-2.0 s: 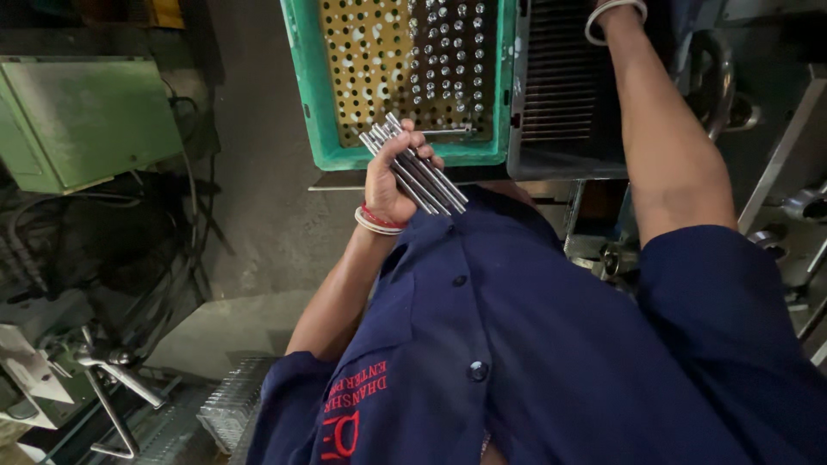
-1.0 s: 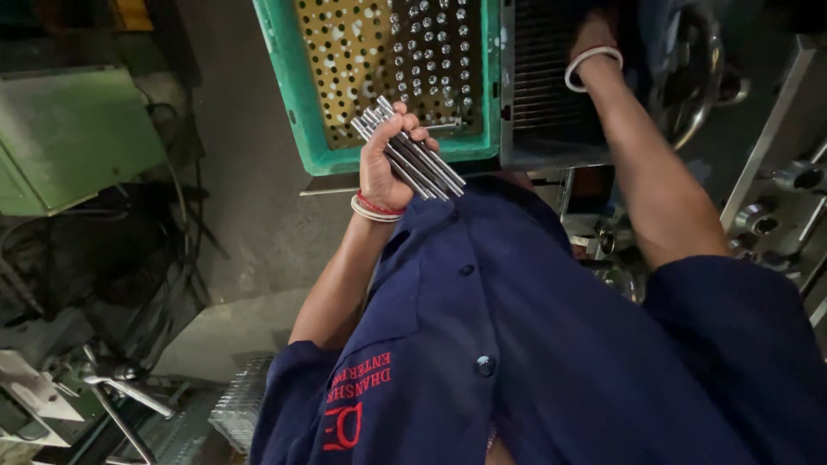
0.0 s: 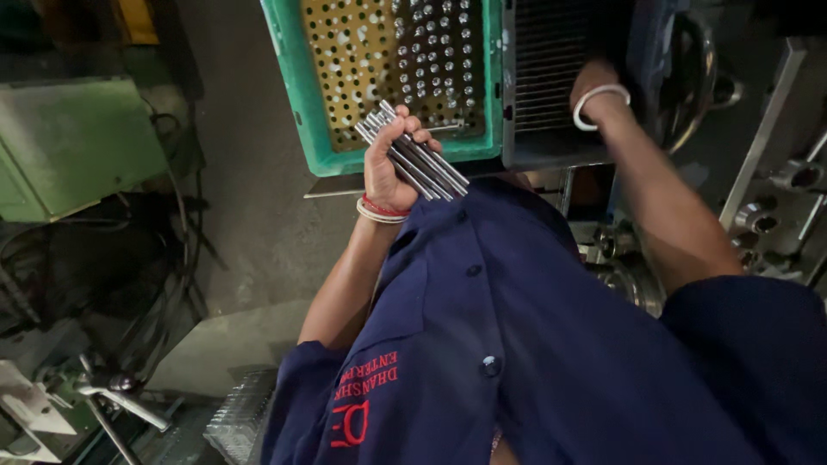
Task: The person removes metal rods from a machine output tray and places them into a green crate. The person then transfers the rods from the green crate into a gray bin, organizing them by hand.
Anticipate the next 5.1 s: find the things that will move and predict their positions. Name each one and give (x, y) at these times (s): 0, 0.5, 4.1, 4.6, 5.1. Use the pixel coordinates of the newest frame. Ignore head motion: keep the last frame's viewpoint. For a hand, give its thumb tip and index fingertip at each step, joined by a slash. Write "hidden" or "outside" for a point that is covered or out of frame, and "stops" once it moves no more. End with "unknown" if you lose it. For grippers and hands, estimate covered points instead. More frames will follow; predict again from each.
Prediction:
bunch of shiny metal rods: (411, 152) (392, 163) (385, 175) (385, 181) (392, 178)
left hand: (399, 123)/(400, 112) (374, 135)/(376, 125) (368, 146)/(370, 138) (368, 153)/(371, 145) (377, 150)/(378, 141)
right hand: (567, 100)/(579, 89) (539, 25)/(552, 7) unknown

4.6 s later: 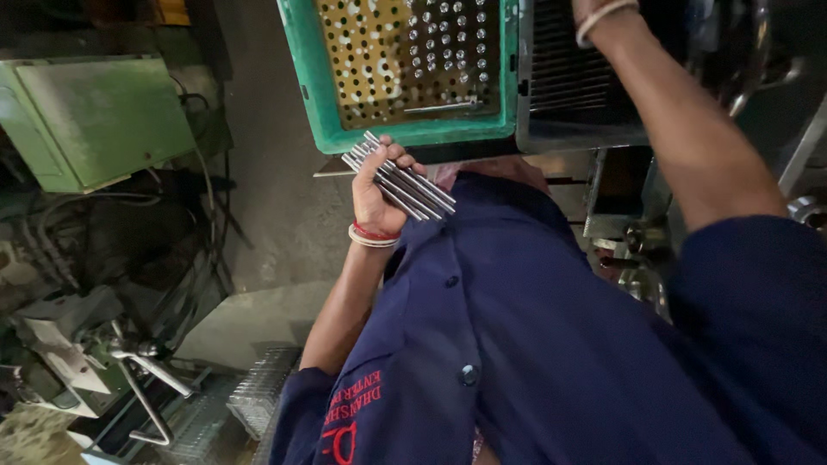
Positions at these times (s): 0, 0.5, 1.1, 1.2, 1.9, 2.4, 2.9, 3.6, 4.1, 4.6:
right hand: (578, 28)/(574, 22) (562, 96)/(558, 93) (558, 93)/(557, 95) (559, 93)/(557, 93) (563, 86)/(565, 85) (564, 83)/(572, 79) (595, 61)/(604, 62) (600, 20)/(608, 23) (610, 22)/(617, 28) (618, 38)/(622, 40)

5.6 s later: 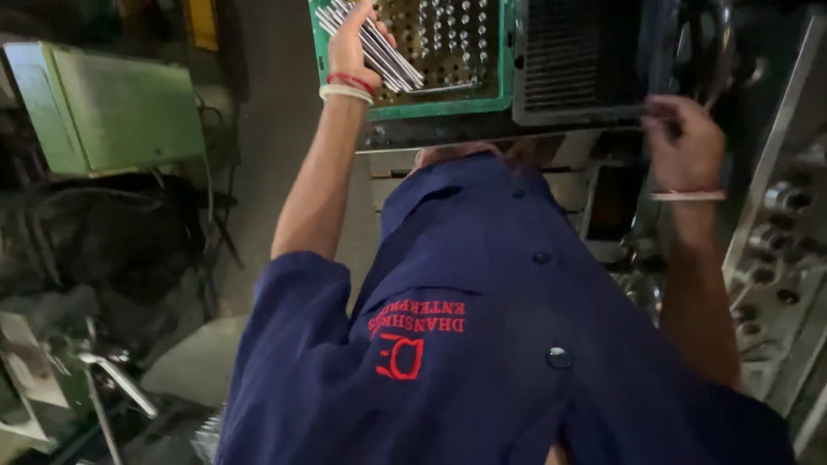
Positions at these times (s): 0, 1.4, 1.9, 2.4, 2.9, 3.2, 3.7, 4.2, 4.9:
bunch of shiny metal rods: (371, 45) (352, 38) (370, 36) (370, 36) (370, 36) (370, 36) (370, 36) (370, 36) hidden
plain green plastic crate: hidden (443, 348) hidden hidden hidden hidden (507, 206) (658, 253) outside
left hand: outside/(375, 2) (393, 58)/outside (363, 96)/(379, 47) (357, 90)/(385, 40) (361, 83)/(388, 38) (374, 87)/(393, 48) (403, 101)/(415, 64) (418, 92)/(432, 62) (363, 36)/(345, 5)
right hand: (646, 119)/(653, 102) (478, 256)/(483, 249) (475, 126)/(477, 124) (475, 57)/(476, 58) (467, 44)/(468, 47) (471, 62)/(471, 67) (529, 221)/(534, 227) (651, 356)/(688, 338) (423, 58)/(431, 51)

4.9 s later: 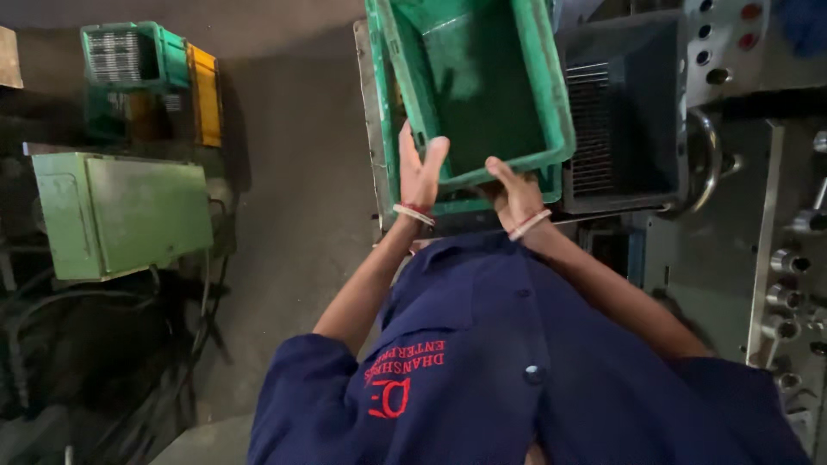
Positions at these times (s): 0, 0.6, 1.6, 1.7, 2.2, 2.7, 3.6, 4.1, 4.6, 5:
plain green plastic crate: (476, 75) (463, 90) (466, 86) (468, 85) (482, 74) (504, 66) (487, 78) (490, 73) (494, 70) (503, 65)
handful of metal rods: hidden hidden hidden hidden (611, 57) (484, 114) (505, 126) stops
left hand: (438, 144)/(417, 118) (423, 159)/(388, 123) (427, 157)/(390, 124) (427, 154)/(390, 121) (437, 140)/(399, 111) (441, 104)/(412, 94) (435, 132)/(400, 104) (436, 126)/(397, 99) (441, 122)/(404, 96) (449, 106)/(409, 89)
right hand: (499, 161)/(501, 154) (583, 106)/(576, 96) (564, 103)/(559, 94) (559, 100)/(555, 90) (623, 81)/(632, 67) (501, 117)/(500, 111) (577, 120)/(571, 117) (561, 116)/(557, 108) (563, 120)/(562, 113) (576, 128)/(583, 124)

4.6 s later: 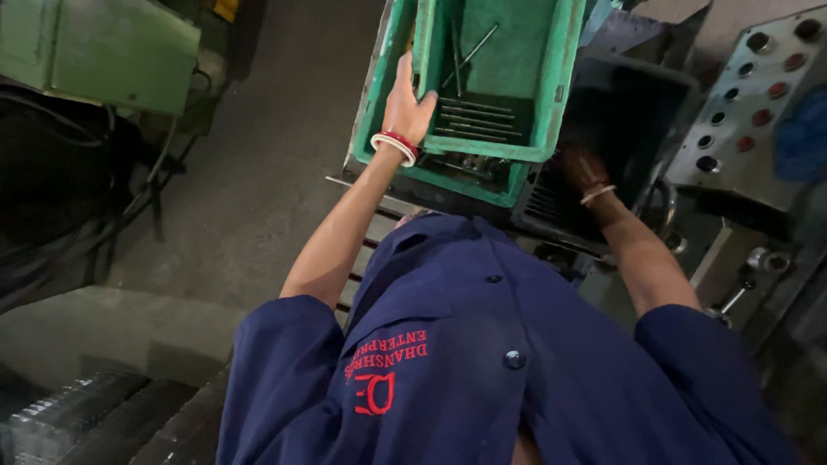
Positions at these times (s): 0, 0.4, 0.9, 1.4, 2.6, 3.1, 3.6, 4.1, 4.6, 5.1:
plain green plastic crate: (495, 62) (505, 58) (516, 57) (536, 45) (492, 86) (493, 88) (500, 77) (509, 62) (500, 63) (475, 75)
handful of metal rods: hidden hidden (538, 75) (501, 49) hidden hidden hidden hidden hidden hidden
handful of metal rods: hidden hidden (542, 204) (542, 204) (542, 204) (557, 191) (573, 178) (588, 165) (442, 103) hidden
left hand: (432, 93)/(407, 50) (445, 80)/(415, 45) (440, 56)/(435, 40) (462, 62)/(447, 44) (430, 74)/(420, 52) (431, 71)/(413, 48) (436, 69)/(419, 45) (444, 62)/(430, 38) (437, 61)/(434, 48) (425, 101)/(408, 60)
right hand: (549, 145)/(553, 139) (558, 159)/(567, 158) (567, 102)/(570, 72) (479, 77)/(492, 47) (547, 185)/(551, 173) (547, 172)/(543, 154) (535, 168)/(532, 160) (606, 172)/(611, 172) (487, 110)/(504, 89) (597, 247)/(604, 246)

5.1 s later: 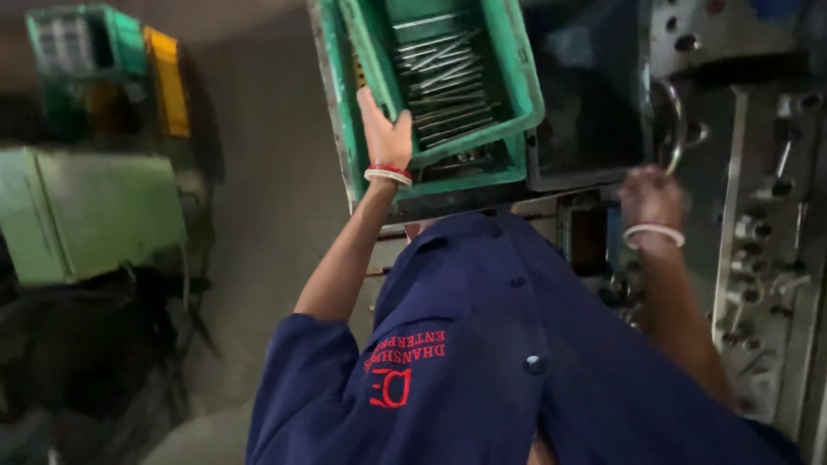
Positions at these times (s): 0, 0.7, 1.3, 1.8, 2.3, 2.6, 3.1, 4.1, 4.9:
gray plastic bin: (591, 84) (621, 101) (664, 400) (511, 306) hidden hidden hidden hidden hidden
plain green plastic crate: (439, 62) (434, 57) (410, 86) (412, 83) (405, 71) (411, 73) (421, 57) (592, 92) (576, 92)
left hand: (405, 108)/(372, 80) (401, 92)/(362, 54) (385, 85)/(340, 40) (381, 90)/(339, 48) (377, 97)/(337, 55) (385, 87)/(359, 61) (391, 78)/(360, 52) (557, 112)/(524, 97) (484, 138)/(482, 121)
right hand: (631, 162)/(637, 158) (652, 119)/(653, 120) (689, 442)/(722, 418) (529, 281)/(528, 296) (532, 230)/(531, 228) (560, 236)/(563, 233) (469, 56)/(507, 23) (632, 115)/(648, 80) (551, 121)/(578, 78)

